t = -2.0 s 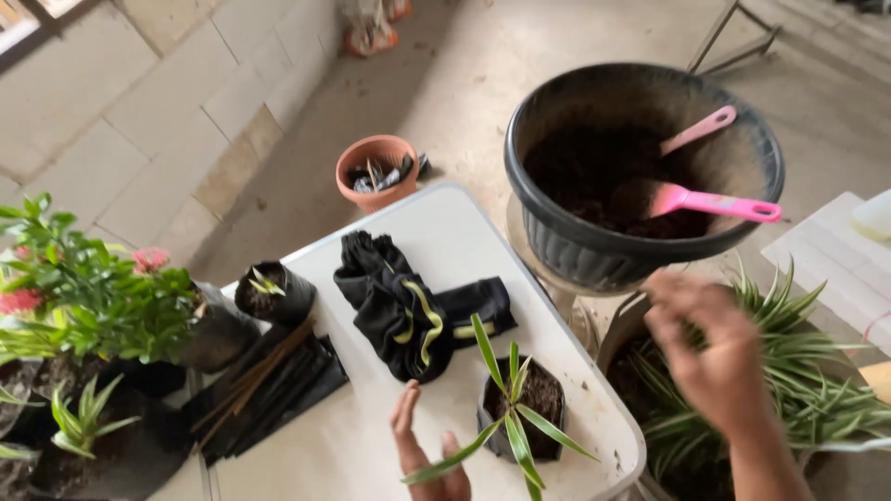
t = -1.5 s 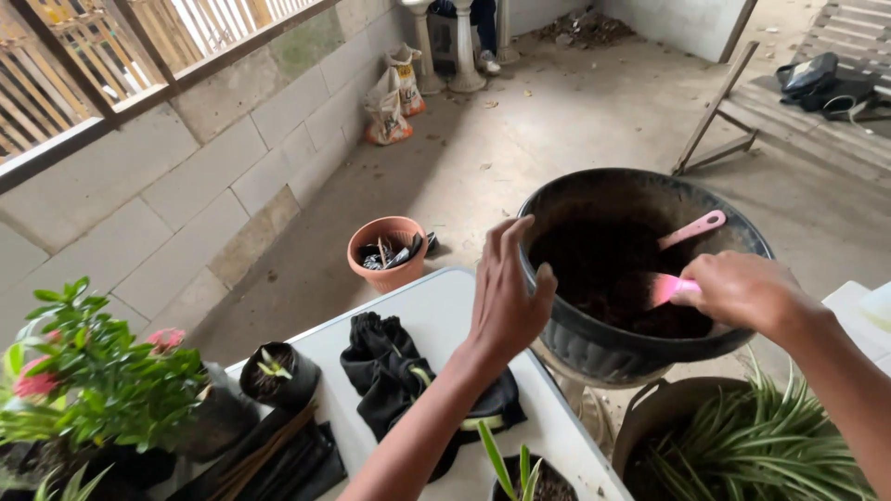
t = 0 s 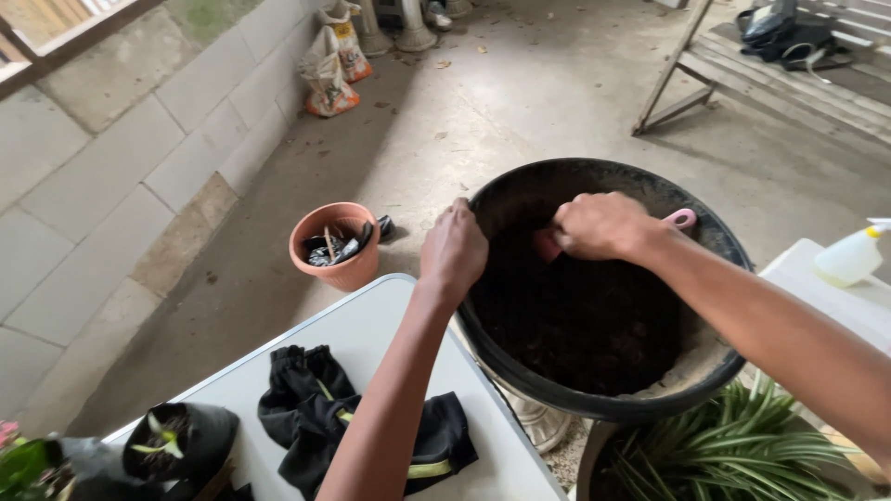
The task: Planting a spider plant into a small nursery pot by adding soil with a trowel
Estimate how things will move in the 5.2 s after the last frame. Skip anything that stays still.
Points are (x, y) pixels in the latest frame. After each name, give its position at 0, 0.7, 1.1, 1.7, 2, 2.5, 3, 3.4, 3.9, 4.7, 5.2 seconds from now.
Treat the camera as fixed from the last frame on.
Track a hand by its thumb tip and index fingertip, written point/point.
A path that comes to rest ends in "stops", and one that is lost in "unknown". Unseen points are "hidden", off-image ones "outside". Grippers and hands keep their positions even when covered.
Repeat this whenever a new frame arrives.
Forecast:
bright pink trowel: (554, 242) (553, 244) (557, 230) (608, 304) (610, 473) outside outside outside outside outside outside
left hand: (462, 228)/(464, 216) (467, 218)/(465, 207) (470, 215)/(467, 204) outside outside outside outside outside outside outside outside
right hand: (557, 231)/(574, 238) (554, 228)/(561, 246) (566, 220)/(569, 233) (614, 291)/(590, 276) (632, 478)/(586, 437) outside/(590, 498) outside/(586, 478) outside/(526, 482) outside/(543, 469) outside outside

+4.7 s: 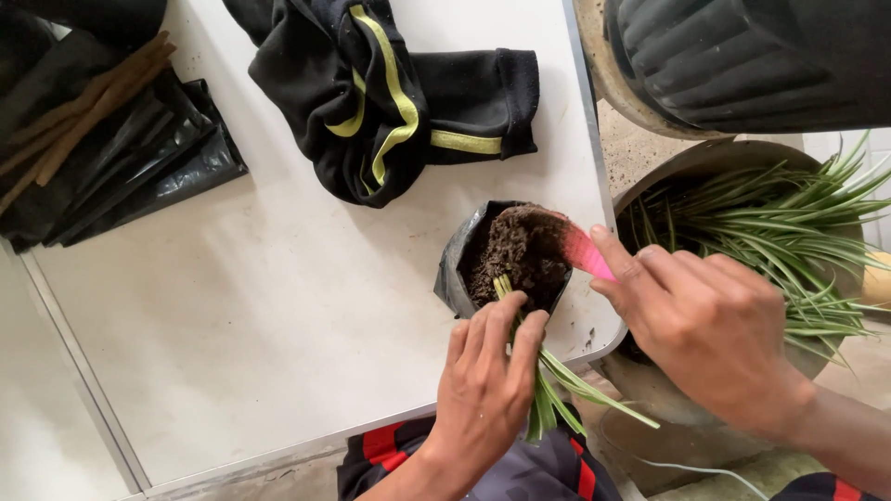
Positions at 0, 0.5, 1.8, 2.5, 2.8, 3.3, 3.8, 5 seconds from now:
bright pink trowel: (579, 249) (576, 247) (655, 255) (584, 296) (581, 299) (590, 305) (587, 291) (569, 277)
left hand: (514, 342)/(538, 315) (469, 323)/(506, 273) (467, 299)/(504, 284) (503, 263)/(497, 264) (492, 271)/(485, 278) (488, 271)/(487, 282) (522, 343)/(488, 373) (498, 345)/(490, 394)
right hand: (588, 277)/(594, 230) (607, 278)/(604, 255) (673, 281)/(682, 232) (606, 308)/(609, 276) (595, 312)/(588, 262) (607, 326)/(609, 283) (604, 302)/(631, 295) (629, 247)/(575, 261)

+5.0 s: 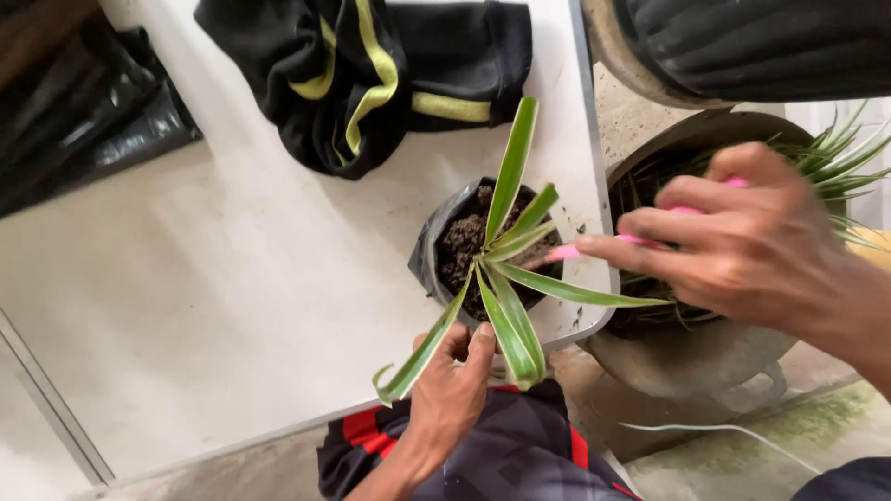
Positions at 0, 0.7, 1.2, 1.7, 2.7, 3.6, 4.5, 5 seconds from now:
bright pink trowel: (568, 252) (554, 274) (562, 304) (538, 320) (676, 224) (514, 273) (490, 286) (487, 305)
black nursery bag with spider plant: (487, 250) (490, 254) (494, 268) (492, 266) (488, 264) (481, 270) (477, 276) (482, 282)
left hand: (488, 324)/(480, 374) (489, 306)/(446, 355) (475, 331)/(464, 354) (443, 316)/(424, 346) (503, 346)/(515, 281) (435, 256)/(419, 256) (421, 276)/(420, 284) (419, 280)/(418, 290)
right hand: (633, 220)/(574, 235) (632, 250)/(565, 257) (587, 338)/(578, 281) (552, 364)/(554, 299) (716, 248)/(707, 189) (558, 289)/(569, 272) (586, 314)/(522, 269) (566, 340)/(509, 290)

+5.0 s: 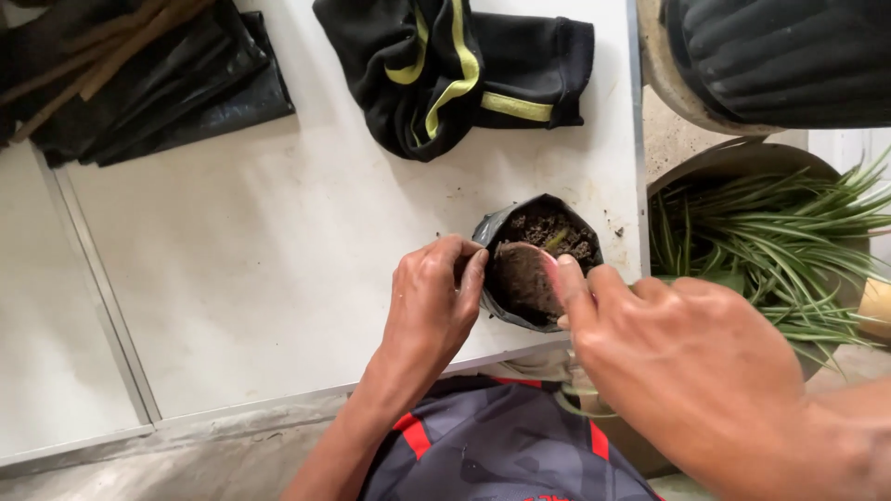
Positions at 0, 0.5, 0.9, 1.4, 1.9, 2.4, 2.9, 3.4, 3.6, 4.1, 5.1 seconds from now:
bright pink trowel: (547, 278) (547, 295) (573, 249) (569, 245) (582, 255) (611, 251) (679, 267) (610, 270) (598, 258) (621, 289) (602, 290)
black nursery bag with spider plant: (537, 263) (536, 263) (527, 265) (535, 268) (534, 268) (540, 267) (541, 266) (543, 269) (545, 270) (549, 276) (552, 285)
left hand: (481, 256)/(478, 265) (483, 251)/(478, 251) (495, 221)/(505, 207) (495, 221)/(495, 223) (487, 224)/(490, 220) (556, 209)/(561, 196) (556, 203)/(559, 207) (545, 203)/(551, 211) (547, 206)/(554, 215) (551, 207)/(555, 210) (542, 214)/(549, 214)
right hand: (619, 313)/(569, 266) (630, 318)/(557, 271) (652, 262)/(623, 244) (661, 254)/(635, 258) (670, 266)/(653, 257) (652, 263)/(704, 276) (720, 288)/(723, 231) (686, 290)/(637, 253) (675, 276)/(611, 230) (691, 311)/(640, 278) (663, 318)/(609, 269)

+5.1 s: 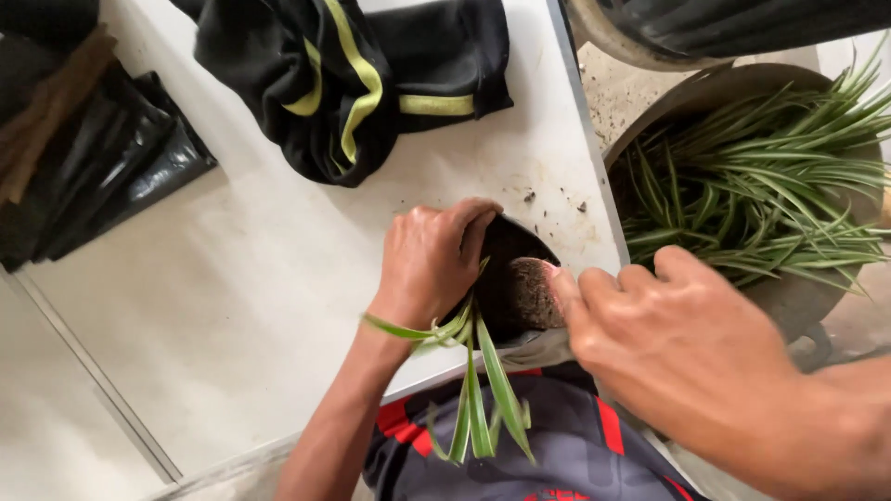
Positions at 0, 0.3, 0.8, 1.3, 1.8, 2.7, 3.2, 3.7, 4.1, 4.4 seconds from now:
bright pink trowel: (548, 292) (537, 310) (551, 309) (590, 251) (615, 202) hidden hidden (459, 289) (473, 301) (535, 269)
black nursery bag with spider plant: (508, 288) (507, 287) (512, 288) (500, 285) (502, 278) (497, 271) (506, 265) (509, 275) stops
left hand: (483, 217)/(491, 213) (478, 216)/(488, 209) (478, 220)/(490, 212) (428, 288)/(443, 235) (495, 324)/(506, 310) (586, 383)/(609, 340) (601, 380)/(619, 347) (612, 385)/(623, 338) (637, 394)/(638, 353) outside/(517, 462)
right hand: (615, 311)/(553, 268) (596, 324)/(548, 291) (612, 335)/(557, 288) (627, 292)/(606, 205) (643, 234)/(632, 167) (478, 312)/(488, 344) (482, 321)/(496, 348) (532, 331)/(521, 324) (559, 329)/(498, 284) (637, 277)/(517, 236)

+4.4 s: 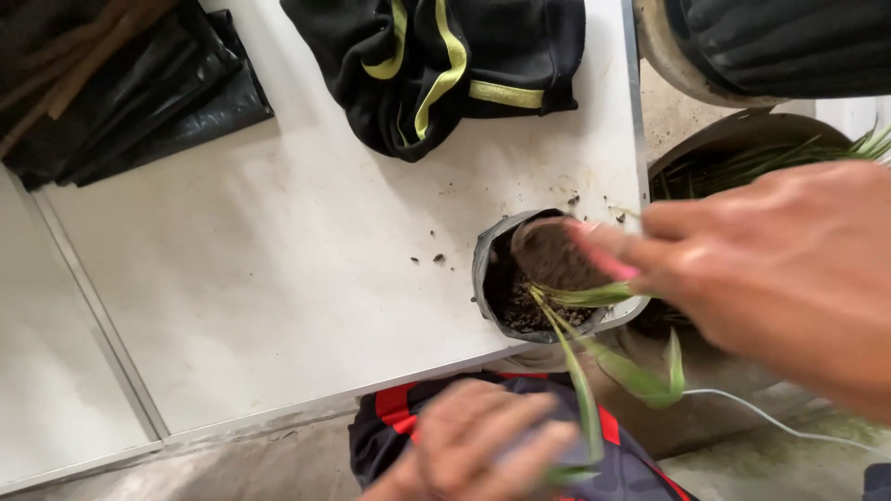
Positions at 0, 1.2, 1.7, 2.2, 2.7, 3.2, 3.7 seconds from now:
bright pink trowel: (588, 253) hidden hidden hidden outside outside outside
left hand: (568, 483)/(563, 432) (450, 227)/(448, 204) (474, 226)/(470, 214) (525, 294)/(531, 261) unknown

